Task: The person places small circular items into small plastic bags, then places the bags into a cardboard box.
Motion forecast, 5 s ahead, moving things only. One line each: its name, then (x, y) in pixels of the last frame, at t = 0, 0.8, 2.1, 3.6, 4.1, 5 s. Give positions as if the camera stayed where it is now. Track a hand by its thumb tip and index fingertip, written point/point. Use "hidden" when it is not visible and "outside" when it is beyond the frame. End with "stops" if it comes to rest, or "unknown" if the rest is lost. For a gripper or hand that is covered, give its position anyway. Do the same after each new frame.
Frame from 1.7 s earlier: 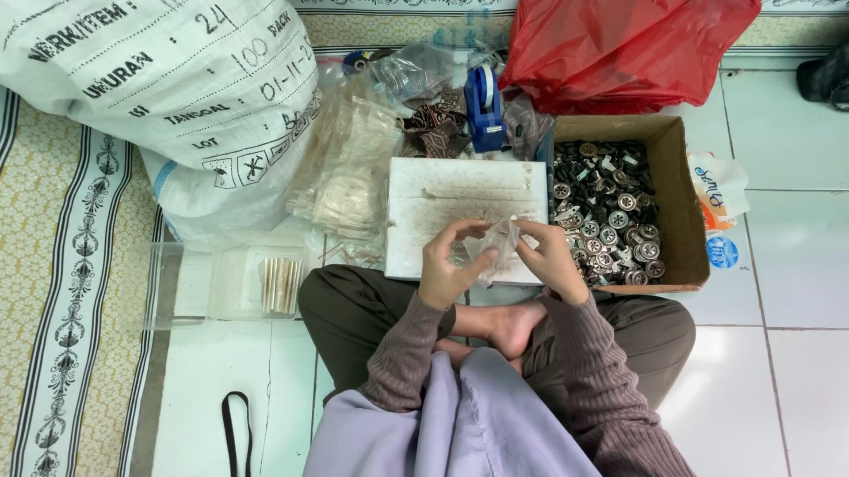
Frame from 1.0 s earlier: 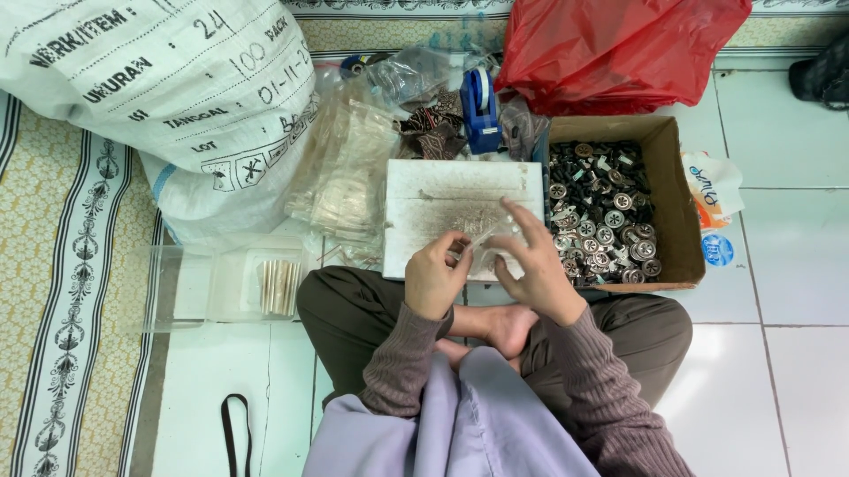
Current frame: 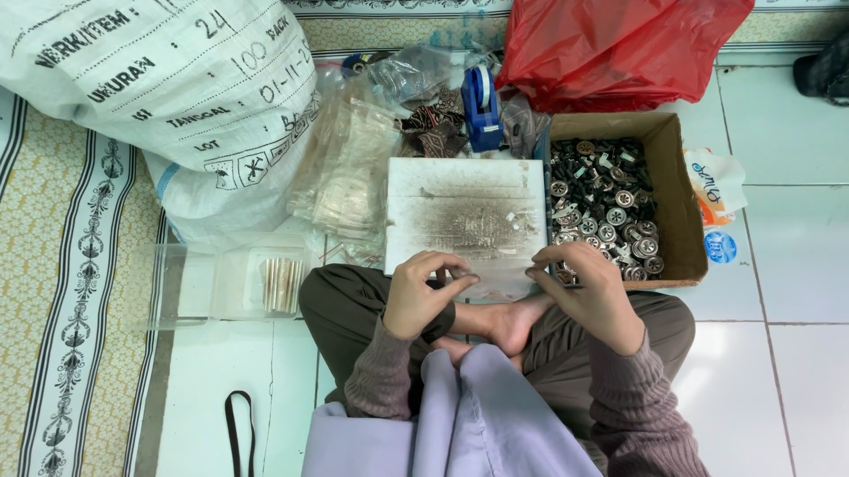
small clear plastic bag with round buttons: (499, 280) (474, 232) (483, 207) (480, 211) stops
left hand: (475, 276)/(468, 268) (467, 188)/(462, 181) (440, 207)/(439, 199) (465, 245)/(448, 221) (466, 243)/(448, 219) (470, 247)/(464, 222)
right hand: (537, 270)/(534, 259) (483, 210)/(483, 193) (519, 168)/(515, 163) (435, 242)/(431, 213) (478, 190)/(477, 164) (509, 201)/(521, 197)

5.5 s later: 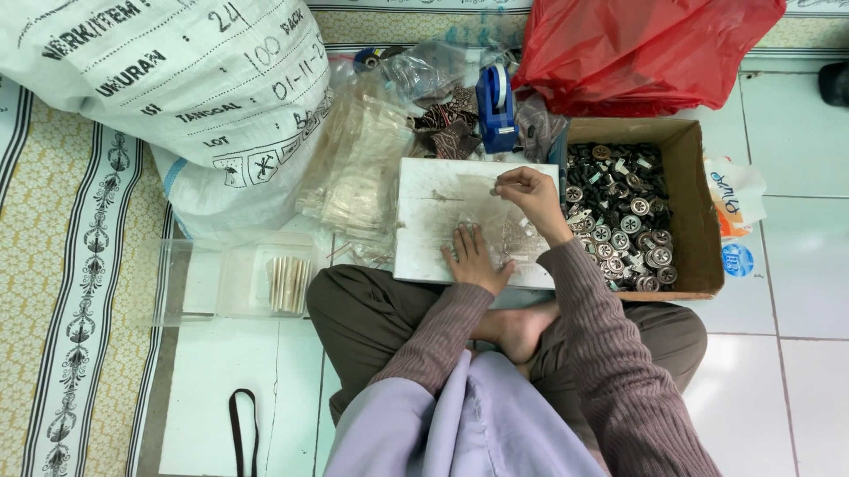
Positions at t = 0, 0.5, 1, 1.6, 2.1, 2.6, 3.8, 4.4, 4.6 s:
small clear plastic bag with round buttons: (496, 231) (480, 241) (474, 240) (480, 245) (534, 229) (517, 257) (503, 242) stops
left hand: (512, 261)/(476, 226) (463, 200)/(463, 191) (437, 194)/(446, 198) (456, 204)/(449, 195) (487, 206)/(494, 201) (477, 210)/(486, 212) (472, 211)/(478, 205) (477, 221)/(482, 213) (476, 218)/(479, 204)
right hand: (495, 191)/(496, 177) (494, 199)/(491, 186) (506, 201)/(500, 201) (505, 212)/(504, 201) (557, 202)/(559, 199) (554, 219)/(546, 213) (533, 217)/(530, 214) (533, 229)/(521, 225) (526, 231)/(519, 224)

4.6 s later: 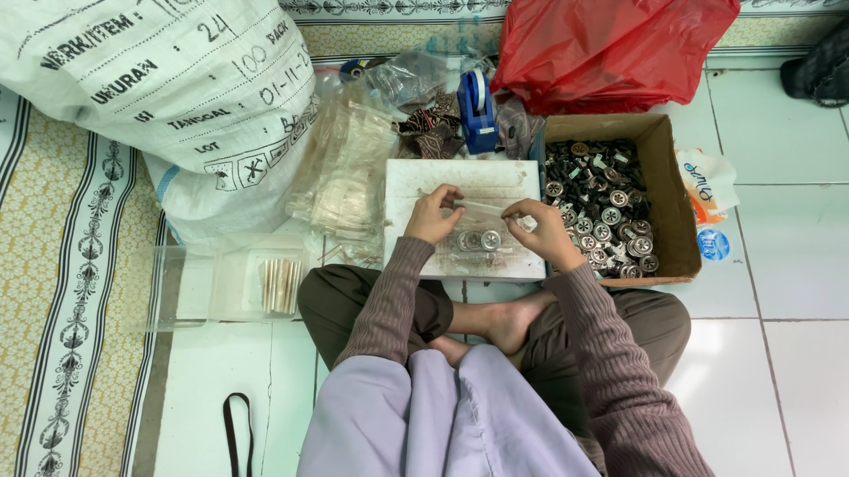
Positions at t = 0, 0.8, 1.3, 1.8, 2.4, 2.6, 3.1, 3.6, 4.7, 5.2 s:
small clear plastic bag with round buttons: (482, 228) (484, 228) (488, 224) (492, 232) (510, 242) (509, 233) (509, 243) (502, 227) (487, 226) (477, 220)
left hand: (461, 211)/(462, 196) (457, 211)/(469, 213) (468, 209)/(473, 199) (469, 210)/(482, 203) (514, 241)/(524, 233) (499, 237)/(509, 238) (515, 244)/(521, 241) (500, 224)/(499, 235) (485, 226)/(483, 215) (476, 219)/(473, 207)
right hand: (508, 219)/(501, 213) (517, 209)/(509, 213) (514, 213)/(518, 195) (521, 215)/(518, 215) (552, 225)/(545, 227) (551, 219)/(542, 226) (556, 227)/(548, 237) (502, 231)/(509, 225) (493, 218)/(494, 219) (482, 206)/(483, 206)

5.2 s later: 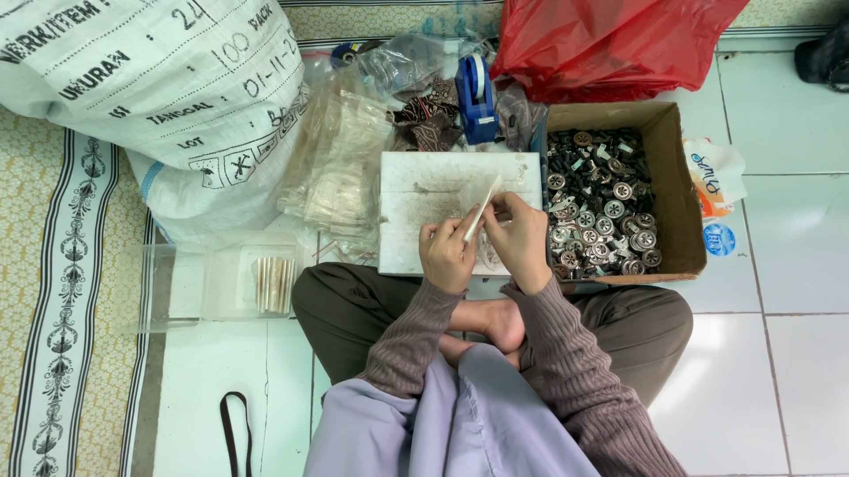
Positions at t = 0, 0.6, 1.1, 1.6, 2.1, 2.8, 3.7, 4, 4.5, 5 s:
small clear plastic bag with round buttons: (482, 221) (444, 226) (442, 235) (447, 228) (450, 228) (471, 229) (498, 248) (507, 257) (511, 251) (512, 245)
left hand: (481, 221)/(477, 209) (438, 219)/(443, 228) (432, 223)/(438, 242) (433, 217)/(442, 229) (436, 218)/(445, 230) (458, 218)/(462, 236) (491, 232)/(486, 242) (497, 253)/(492, 247) (506, 262)/(505, 241) (514, 258)/(516, 243)
right hand: (487, 206)/(488, 207) (514, 187)/(516, 186) (539, 158)/(537, 160) (532, 187)/(530, 187) (528, 198)/(529, 199) (506, 248)/(487, 195) (511, 249)/(507, 221) (511, 247)/(513, 241) (523, 238)/(524, 236) (520, 242)/(521, 236)

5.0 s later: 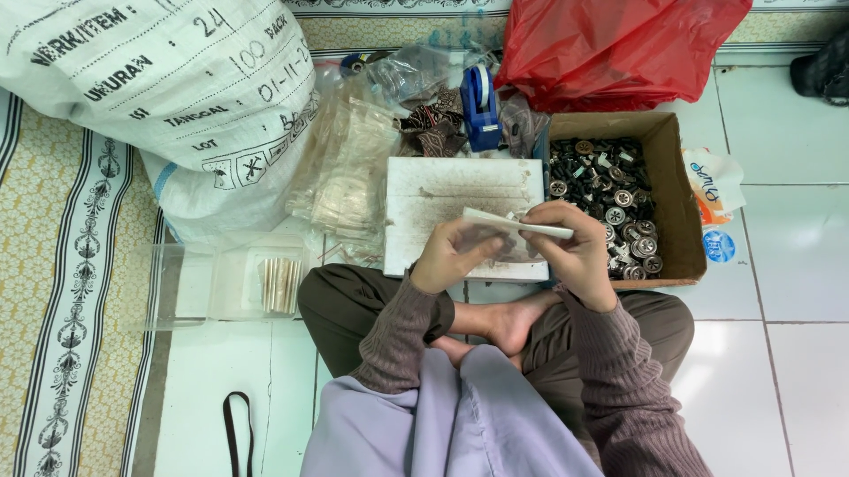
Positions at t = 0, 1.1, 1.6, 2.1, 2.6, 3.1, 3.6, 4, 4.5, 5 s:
small clear plastic bag with round buttons: (512, 235) (506, 242) (492, 240) (504, 245) (503, 247) (504, 240) (509, 252) (509, 252) (494, 251) (494, 247)
left hand: (513, 247)/(516, 233) (506, 243)/(504, 220) (493, 246)/(494, 204) (490, 241)/(493, 196) (493, 237)/(513, 228) (490, 235)/(502, 211) (493, 243)/(506, 218) (487, 244)/(495, 209) (485, 239)/(497, 233) (485, 241)/(497, 236)
right hand: (519, 232)/(520, 225) (519, 232)/(515, 222) (520, 230)/(501, 235) (523, 234)/(515, 224) (533, 232)/(519, 237) (535, 242)/(517, 221) (528, 238)/(518, 235) (528, 240)/(523, 226) (529, 234)/(508, 238) (535, 241)/(513, 234)

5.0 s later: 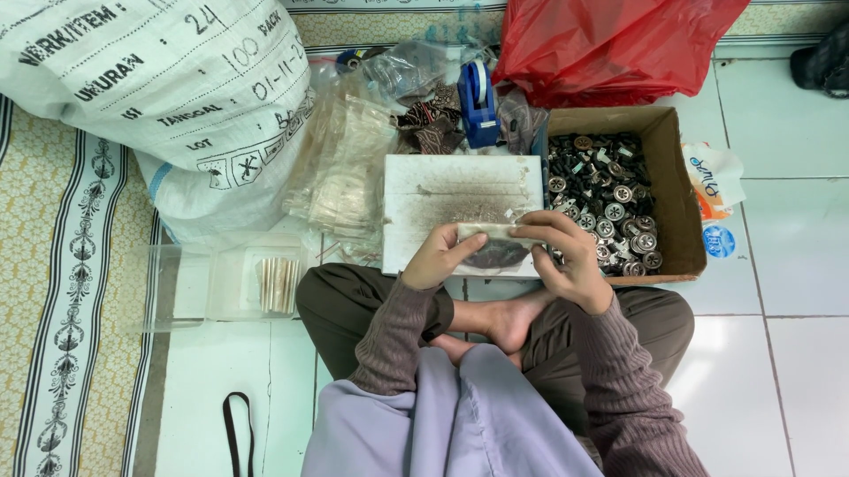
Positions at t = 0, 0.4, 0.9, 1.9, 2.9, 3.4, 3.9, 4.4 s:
small clear plastic bag with round buttons: (492, 246) (501, 243) (499, 231) (486, 235) (479, 231) (479, 232) (481, 232) (479, 224)
left hand: (483, 241)/(496, 234) (485, 231)/(498, 228) (487, 232)/(491, 227) (493, 230)/(491, 230) (473, 213)/(472, 225) (479, 217)/(475, 230) (486, 225)/(483, 235) (468, 209)/(460, 237)
right hand: (534, 240)/(511, 233) (522, 237)/(514, 229) (516, 230)/(512, 206) (504, 229)/(503, 224) (484, 245)/(478, 241) (489, 240)/(489, 232) (494, 231)/(493, 228) (485, 245)/(482, 246)

